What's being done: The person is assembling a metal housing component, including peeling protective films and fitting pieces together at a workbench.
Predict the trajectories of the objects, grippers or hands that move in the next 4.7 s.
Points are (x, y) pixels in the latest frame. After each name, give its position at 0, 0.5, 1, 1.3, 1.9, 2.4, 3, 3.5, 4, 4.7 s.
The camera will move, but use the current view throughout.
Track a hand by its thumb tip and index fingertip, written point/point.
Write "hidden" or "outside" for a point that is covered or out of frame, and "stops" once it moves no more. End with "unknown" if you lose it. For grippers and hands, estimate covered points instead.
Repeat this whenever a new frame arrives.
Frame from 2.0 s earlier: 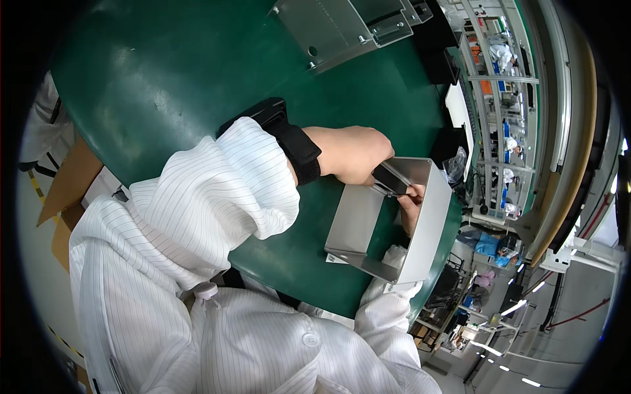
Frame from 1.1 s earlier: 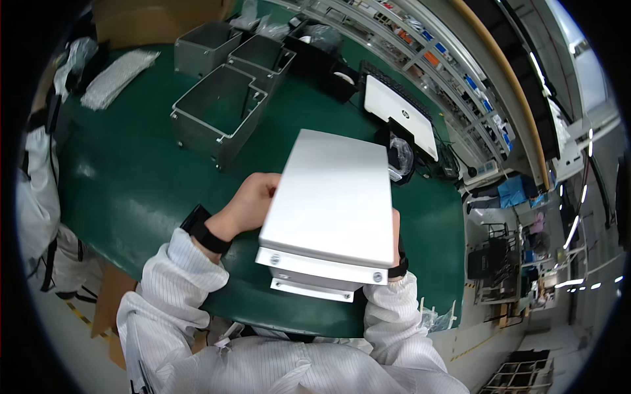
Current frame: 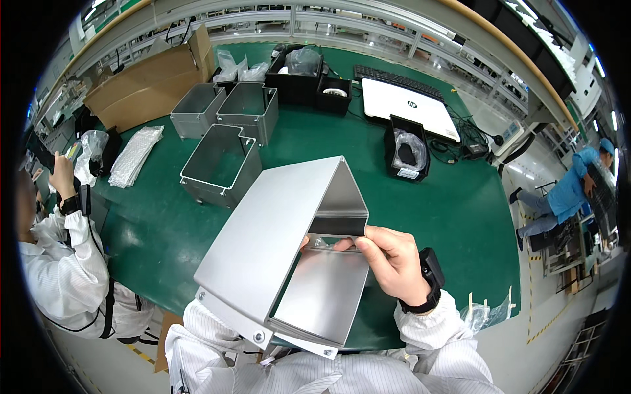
grey metal housing with black foam strip: (288, 251) (291, 252) (302, 248) (316, 245) (363, 245) (358, 253) (357, 245) (353, 262) (346, 254) (337, 238)
left hand: (297, 237)/(300, 235) (300, 233)/(304, 229) (303, 236)/(308, 232) (306, 242)/(307, 226) (320, 232)/(317, 227) (315, 238)/(311, 233) (310, 231)/(305, 226) (322, 229)/(311, 231) (296, 222)/(302, 228) (301, 235)/(294, 222)
right hand: (357, 241)/(347, 241) (351, 239)/(351, 249) (366, 222)/(354, 241) (359, 211)/(345, 226) (367, 222)/(367, 214) (349, 242)/(339, 225) (348, 222)/(345, 206) (342, 236)/(342, 224) (357, 220)/(341, 218) (347, 220)/(346, 214)

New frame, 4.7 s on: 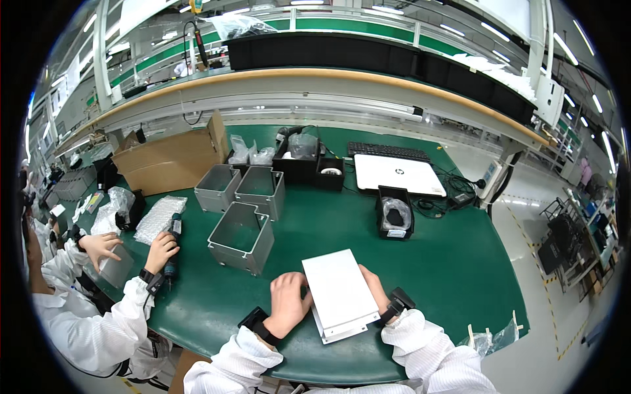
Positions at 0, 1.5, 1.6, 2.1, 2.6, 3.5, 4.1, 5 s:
grey metal housing with black foam strip: (340, 294) (342, 292) (341, 293) (330, 296) (320, 293) (326, 295) (339, 294) (327, 274)
left hand: (310, 292)/(303, 281) (308, 293)/(307, 279) (304, 293)/(303, 280) (319, 298)/(316, 282) (304, 281)/(306, 271) (324, 295)/(313, 268) (316, 288)/(297, 272) (282, 261)/(299, 259)
right hand: (349, 279)/(347, 274) (349, 282)/(347, 274) (344, 281)/(346, 272) (330, 290)/(338, 257) (331, 286)/(335, 263) (335, 284)/(333, 266) (338, 277)/(341, 264) (356, 259)/(357, 242)

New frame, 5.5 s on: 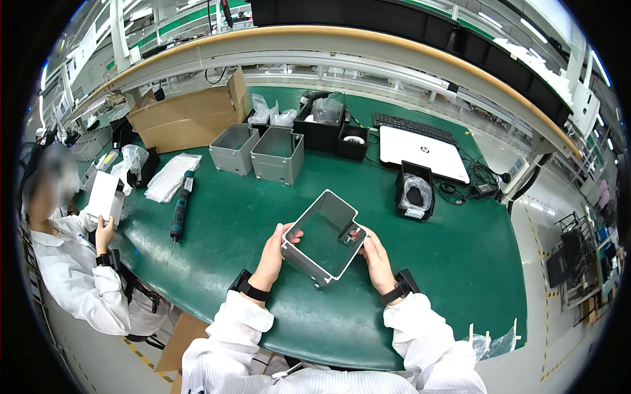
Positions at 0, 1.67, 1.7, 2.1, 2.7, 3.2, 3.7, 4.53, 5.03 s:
grey metal housing with black foam strip: (323, 238) (213, 194) stops
left hand: (280, 224)/(296, 224) (225, 209)/(223, 194) (226, 207)/(224, 193) (229, 208)/(220, 185) (201, 357)/(199, 353) (272, 369)/(261, 365) (266, 345)/(256, 340) (258, 347)/(244, 342) (252, 351)/(234, 347)
right hand: (366, 239)/(357, 224) (339, 267)/(338, 236) (339, 266)/(338, 236) (341, 264)/(337, 239) (307, 302)/(294, 295) (280, 345)/(245, 333) (272, 352)/(249, 341) (258, 363)/(244, 347) (259, 360)/(236, 344)

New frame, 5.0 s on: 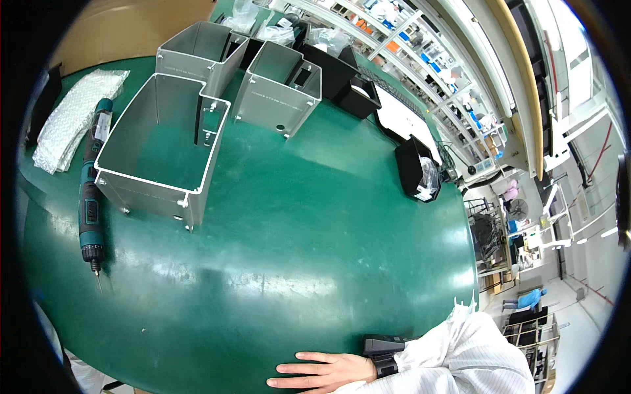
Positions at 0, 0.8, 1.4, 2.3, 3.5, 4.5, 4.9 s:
grey metal housing: hidden hidden (249, 375) (422, 241) (427, 259) (442, 262) (445, 263)
white wrapping paper: hidden hidden (249, 375) (422, 241) (427, 259) (442, 260) (446, 260)
left hand: (204, 344)/(182, 342) outside outside (400, 273)/(419, 225) (415, 250)/(424, 213) (425, 268)/(430, 257) (438, 276)/(440, 264)
right hand: outside (290, 386)/(267, 386) (378, 316)/(370, 288) (443, 253)/(443, 214) (435, 264)/(447, 230) (453, 257)/(454, 249) (449, 261)/(453, 241)

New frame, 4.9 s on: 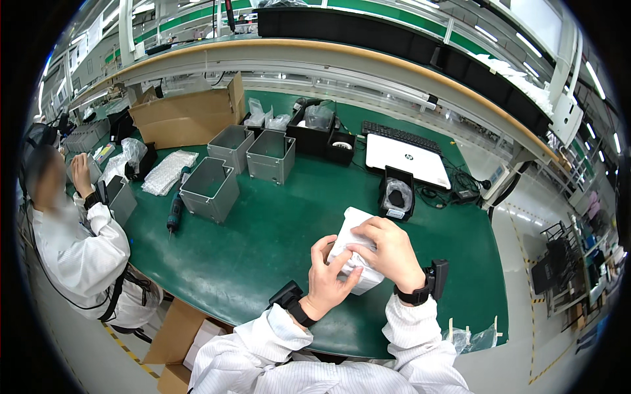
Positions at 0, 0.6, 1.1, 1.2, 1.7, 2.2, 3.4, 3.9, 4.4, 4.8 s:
white wrapping paper: (357, 249) (360, 251) (359, 252) (360, 252) (360, 249) (364, 250) (363, 250) (355, 244) (349, 236) (348, 239)
left hand: (359, 267)/(350, 251) (362, 270)/(354, 256) (377, 284)/(360, 258) (377, 284)/(361, 256) (377, 284)/(358, 257) (375, 285)/(356, 258) (323, 241)/(332, 235) (316, 240)/(327, 234) (342, 277)/(346, 271) (346, 284)/(341, 277)
right hand: (355, 248)/(358, 231) (364, 248)/(362, 239) (366, 246)/(352, 236) (362, 245)/(352, 237) (360, 231)/(376, 238) (367, 230)/(371, 243) (381, 213)/(380, 235) (361, 238)/(374, 239) (368, 217)/(379, 230) (365, 215)/(375, 231)

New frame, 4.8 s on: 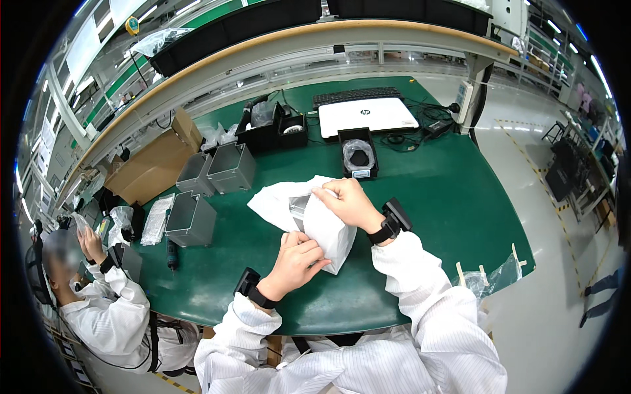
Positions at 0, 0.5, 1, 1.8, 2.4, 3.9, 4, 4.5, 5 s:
grey metal housing: (322, 227) (319, 238) (308, 238) (313, 240) (298, 256) (277, 247) (274, 247) (267, 256) (253, 237)
white wrapping paper: (310, 219) (310, 232) (297, 237) (309, 245) (300, 267) (303, 229) (297, 230) (291, 233) (284, 208)
left hand: (327, 262)/(318, 258) (305, 254)/(290, 265) (234, 236)/(244, 260) (299, 219)/(294, 224) (268, 236)/(279, 243) (239, 239)/(256, 243) (238, 239)/(255, 247) (233, 251)/(236, 262) (226, 253)/(231, 260)
right hand: (315, 190)/(334, 201) (331, 181)/(327, 196) (337, 184)/(329, 196) (338, 184)/(340, 202) (321, 219)/(335, 227) (295, 299)/(302, 292) (297, 300)/(304, 294) (330, 279)/(333, 269) (319, 258)/(315, 253)

